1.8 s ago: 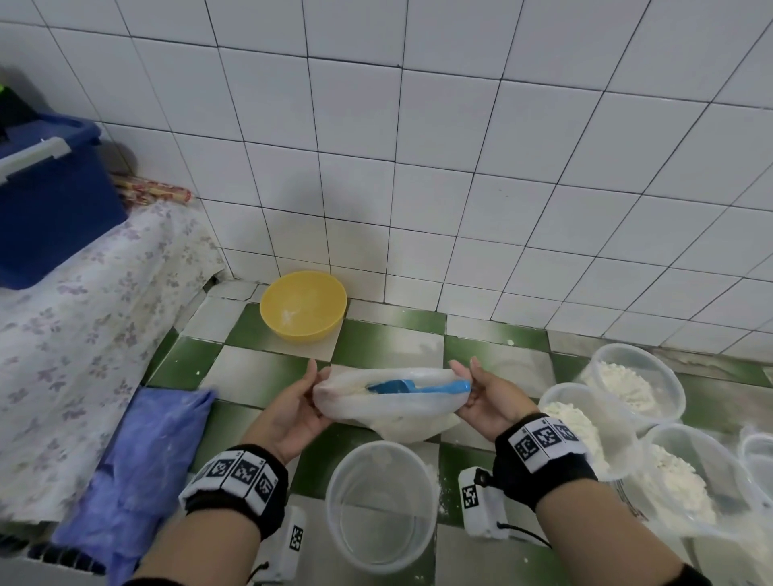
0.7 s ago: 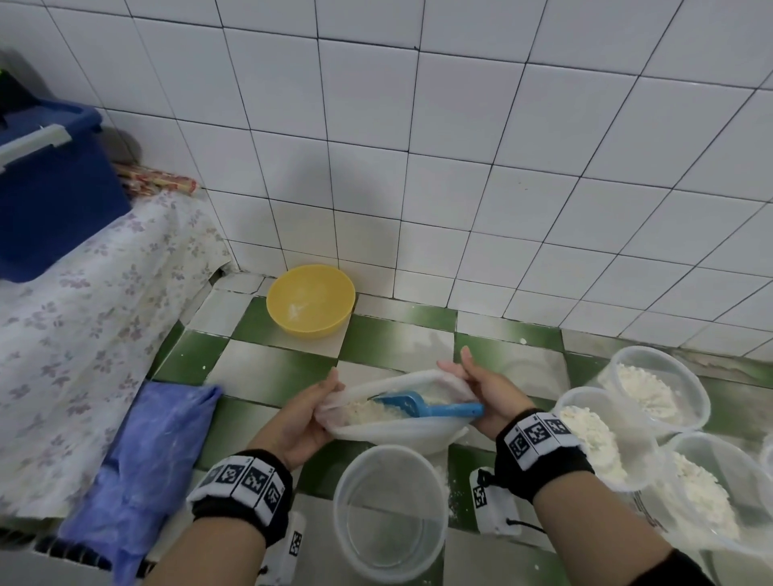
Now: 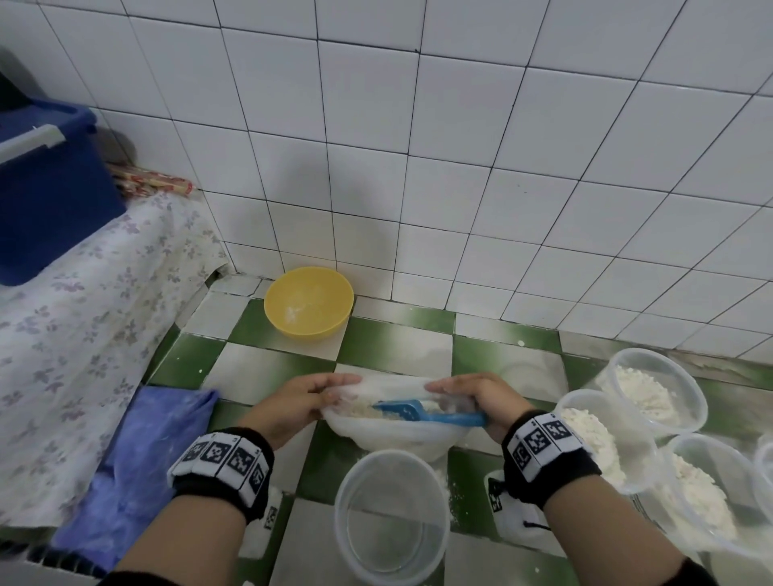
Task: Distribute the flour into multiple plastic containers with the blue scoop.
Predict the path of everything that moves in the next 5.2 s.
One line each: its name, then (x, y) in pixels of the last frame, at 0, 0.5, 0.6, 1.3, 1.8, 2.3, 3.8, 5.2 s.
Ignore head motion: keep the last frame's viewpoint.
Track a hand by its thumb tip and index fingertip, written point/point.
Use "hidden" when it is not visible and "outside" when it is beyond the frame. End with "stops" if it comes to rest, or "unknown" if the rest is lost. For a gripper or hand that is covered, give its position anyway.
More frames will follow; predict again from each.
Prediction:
blue plastic scoop: (420, 412) (420, 412) (420, 412) (420, 412) (420, 412) (420, 412) (403, 440) (443, 460)
white plastic bag of flour: (396, 416) (391, 419) (392, 419) (393, 412) (387, 416) (388, 421) (379, 433) (415, 476)
left hand: (342, 394)/(358, 384) (333, 396)/(342, 387) (334, 399)/(338, 386) (325, 416)/(317, 400) (322, 411)/(330, 402) (326, 417)/(320, 402) (328, 405)/(336, 403) (319, 448)/(323, 445)
right hand: (444, 391)/(428, 392) (452, 399)/(443, 393) (453, 408)/(449, 399) (464, 419)/(466, 392) (455, 411)/(452, 392) (457, 416)/(462, 384) (429, 432)/(444, 420) (460, 402)/(453, 407)

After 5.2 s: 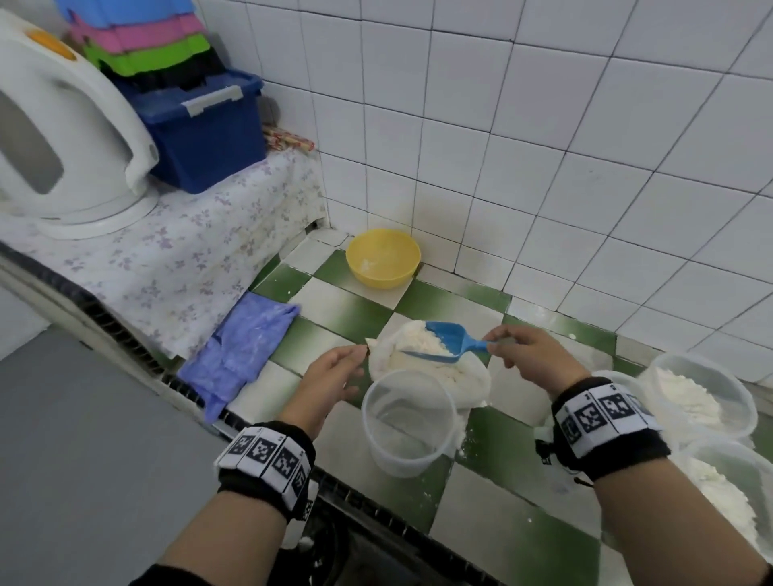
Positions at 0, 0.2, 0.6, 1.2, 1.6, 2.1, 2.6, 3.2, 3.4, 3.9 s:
blue plastic scoop: (452, 342) (452, 364) (425, 401) (476, 344) (474, 368) (462, 368) (432, 360) (416, 353) (410, 356) (438, 340)
white plastic bag of flour: (429, 366) (429, 366) (429, 366) (429, 366) (428, 361) (429, 361) (416, 358) (402, 354) (399, 355) (412, 359)
left hand: (364, 353)/(367, 355) (370, 373)/(378, 369) (374, 384)/(390, 373) (384, 388)/(392, 386) (380, 346)/(377, 337) (379, 353)/(386, 345) (372, 359)/(381, 352) (364, 366)/(372, 343) (365, 366)/(373, 343) (360, 377)/(363, 347)
right hand: (488, 346)/(480, 349) (480, 356)/(483, 361) (454, 387)/(449, 383) (522, 339)/(520, 346) (498, 363)/(493, 362) (491, 371)/(486, 377) (457, 361)/(459, 368) (434, 351)/(435, 354) (431, 353)/(430, 356) (469, 335)/(463, 339)

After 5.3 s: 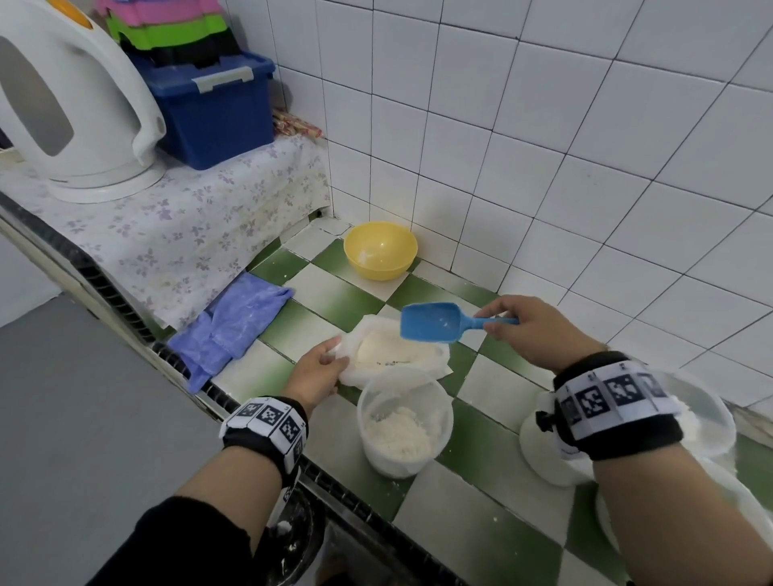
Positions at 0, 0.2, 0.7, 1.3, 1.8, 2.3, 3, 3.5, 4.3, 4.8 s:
blue plastic scoop: (442, 323) (435, 343) (410, 336) (398, 347) (406, 339) (436, 350) (420, 400) (432, 329) (416, 353) (407, 354)
left hand: (344, 360)/(341, 339) (347, 352)/(343, 334) (345, 347)/(338, 326) (365, 359)/(358, 325) (349, 356)/(339, 332) (348, 362)/(341, 345) (347, 370)/(338, 351) (356, 376)/(339, 354) (360, 352)/(338, 329) (367, 354)/(348, 325)
right hand: (486, 323)/(475, 323) (469, 336)/(462, 336) (443, 332)/(438, 336) (418, 347)/(417, 354) (440, 344)/(434, 349) (470, 341)/(467, 356) (457, 383)/(442, 382) (469, 323)/(460, 325) (442, 334)/(442, 345) (427, 346)/(433, 361)

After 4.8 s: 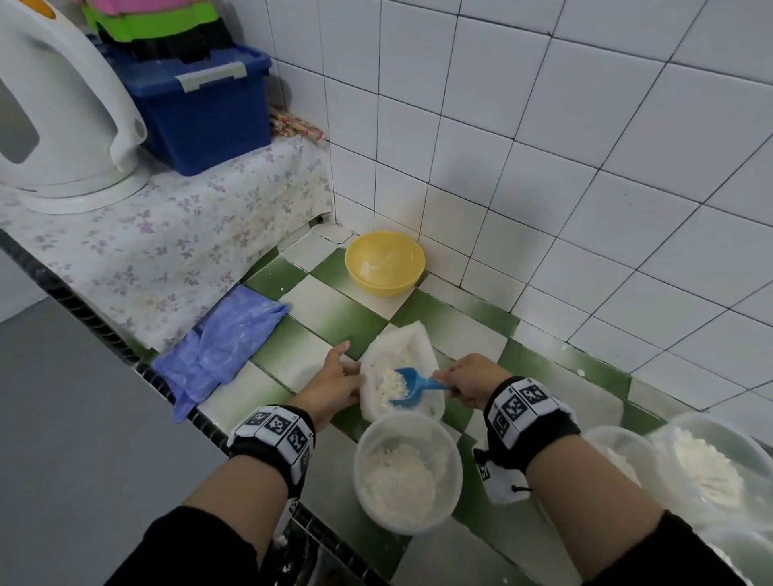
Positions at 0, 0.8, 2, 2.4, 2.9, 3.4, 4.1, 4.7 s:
blue plastic scoop: (412, 385) (441, 377) (441, 360) (419, 363) (405, 371) (404, 363) (390, 378) (406, 371)
white plastic bag of flour: (400, 373) (396, 373) (395, 371) (394, 372) (382, 381) stops
left hand: (367, 383)/(348, 348) (365, 402)/(351, 361) (374, 412)/(351, 381) (359, 399)/(345, 364) (361, 380)/(321, 357) (338, 394)/(319, 359) (332, 382)/(335, 347) (332, 376)/(322, 350)
right hand: (434, 378)/(440, 394) (485, 373)/(471, 379) (483, 348)/(472, 352) (443, 351)/(438, 353) (433, 359)/(436, 369) (432, 349)/(433, 354) (414, 369)/(412, 379) (440, 368)/(430, 376)

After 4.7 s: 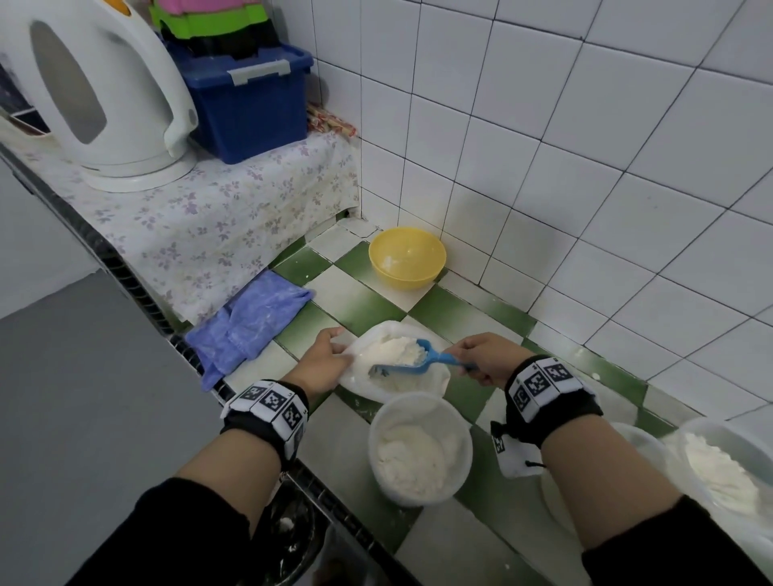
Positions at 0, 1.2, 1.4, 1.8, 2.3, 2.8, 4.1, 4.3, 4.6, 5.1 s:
blue plastic scoop: (422, 359) (439, 436) (446, 416) (452, 354) (428, 347) (422, 366) (444, 352) (451, 364) (453, 415) (440, 429)
left hand: (350, 359)/(342, 334) (347, 382)/(328, 361) (345, 382)/(327, 360) (358, 376)/(333, 357) (356, 379)/(337, 355) (361, 357)/(340, 333) (375, 375)/(376, 340) (375, 379)/(369, 341) (373, 392)/(367, 349) (374, 396)/(360, 353)
right hand: (454, 358)/(444, 365) (489, 419)/(468, 424) (505, 407)/(483, 412) (497, 348)/(483, 351) (457, 340)/(449, 343) (457, 355)/(453, 366) (483, 358)/(478, 365) (502, 367)/(492, 377) (504, 406)/(500, 418) (490, 417)/(471, 413)

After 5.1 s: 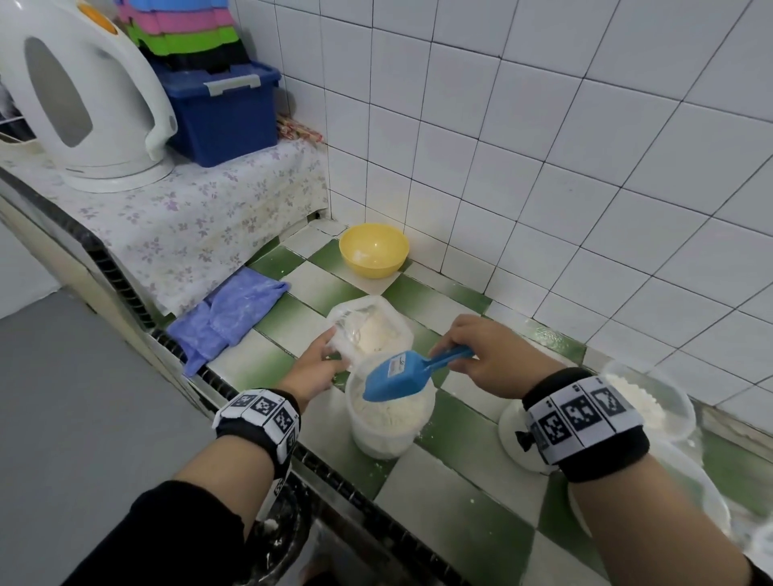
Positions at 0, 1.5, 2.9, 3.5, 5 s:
blue plastic scoop: (405, 375) (396, 327) (377, 343) (388, 347) (408, 373)
left hand: (348, 365)/(334, 330) (346, 332)/(346, 304) (338, 347)/(339, 314) (346, 360)/(341, 318) (336, 366)/(320, 346)
right hand: (445, 360)/(430, 359) (423, 310)/(431, 324) (400, 337)/(403, 353) (413, 343)/(418, 355) (451, 364)/(446, 372)

